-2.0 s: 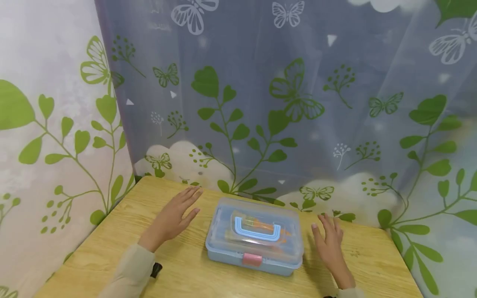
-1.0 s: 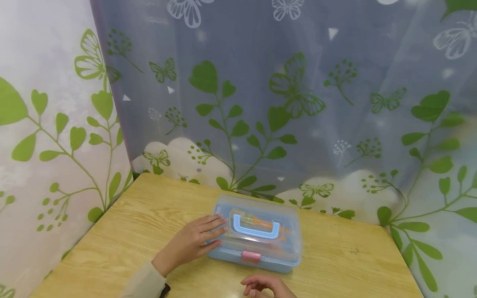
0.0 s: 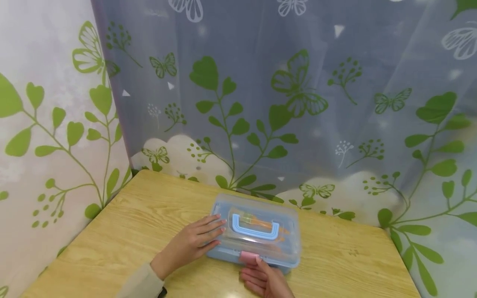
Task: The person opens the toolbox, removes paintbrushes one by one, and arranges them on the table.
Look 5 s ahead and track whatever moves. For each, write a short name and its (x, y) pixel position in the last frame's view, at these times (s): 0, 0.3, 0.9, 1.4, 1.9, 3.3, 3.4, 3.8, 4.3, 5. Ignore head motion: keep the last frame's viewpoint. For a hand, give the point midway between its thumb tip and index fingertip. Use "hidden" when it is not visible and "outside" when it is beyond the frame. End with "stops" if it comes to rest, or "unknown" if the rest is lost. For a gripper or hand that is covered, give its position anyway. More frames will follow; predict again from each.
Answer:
right hand: (249, 255) (250, 254) (250, 255) (251, 255) (250, 254) (249, 261) (250, 263) (252, 268) (272, 274) (290, 252)

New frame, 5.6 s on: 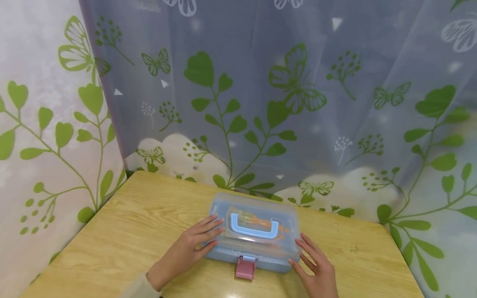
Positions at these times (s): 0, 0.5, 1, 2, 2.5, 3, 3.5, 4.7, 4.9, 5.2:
left hand: (223, 232) (222, 232) (221, 218) (222, 216) (220, 230) (209, 252) (203, 255) (205, 249) stops
right hand: (290, 244) (290, 246) (292, 238) (297, 234) (297, 229) (299, 224) (299, 217) (301, 202) stops

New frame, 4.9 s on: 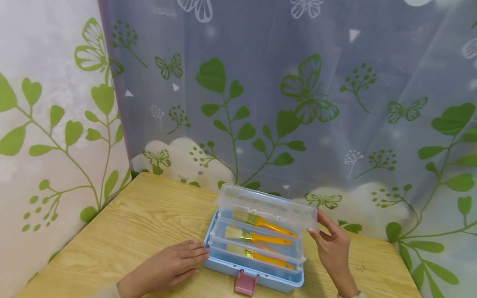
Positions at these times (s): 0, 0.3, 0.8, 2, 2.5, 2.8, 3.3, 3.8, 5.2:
left hand: (206, 257) (206, 257) (208, 261) (208, 260) (207, 263) (208, 264) (208, 268) (207, 269) (197, 296)
right hand: (308, 215) (309, 216) (311, 214) (309, 204) (306, 206) (305, 205) (303, 204) (303, 206) (299, 216)

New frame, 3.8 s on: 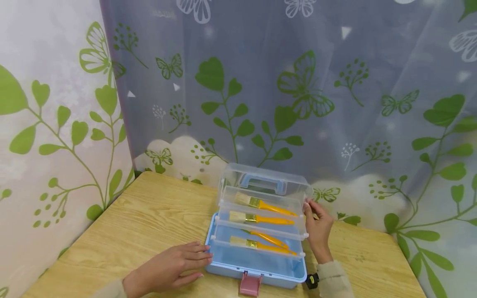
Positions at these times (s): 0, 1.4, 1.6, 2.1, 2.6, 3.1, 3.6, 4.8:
left hand: (211, 261) (202, 286) (200, 285) (199, 286) (199, 283) (203, 277) (202, 281) (199, 283)
right hand: (303, 199) (299, 209) (298, 212) (295, 217) (295, 219) (297, 218) (303, 215) (301, 211)

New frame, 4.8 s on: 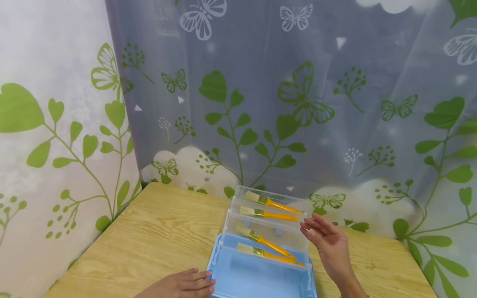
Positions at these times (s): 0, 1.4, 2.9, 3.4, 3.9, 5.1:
orange-handled paintbrush: (265, 242) (265, 242) (266, 243) (266, 242) (266, 242) (276, 238)
right hand: (307, 218) (272, 234) (272, 246) (274, 247) (275, 245) (282, 241)

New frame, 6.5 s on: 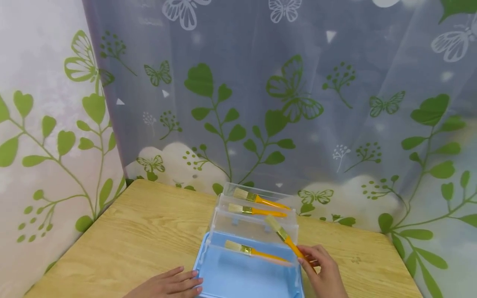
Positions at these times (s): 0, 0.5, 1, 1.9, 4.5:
orange-handled paintbrush: (288, 241) (298, 240) (309, 238) (315, 251) (314, 261)
right hand: (294, 247) (302, 246) (312, 245) (317, 257) (312, 264)

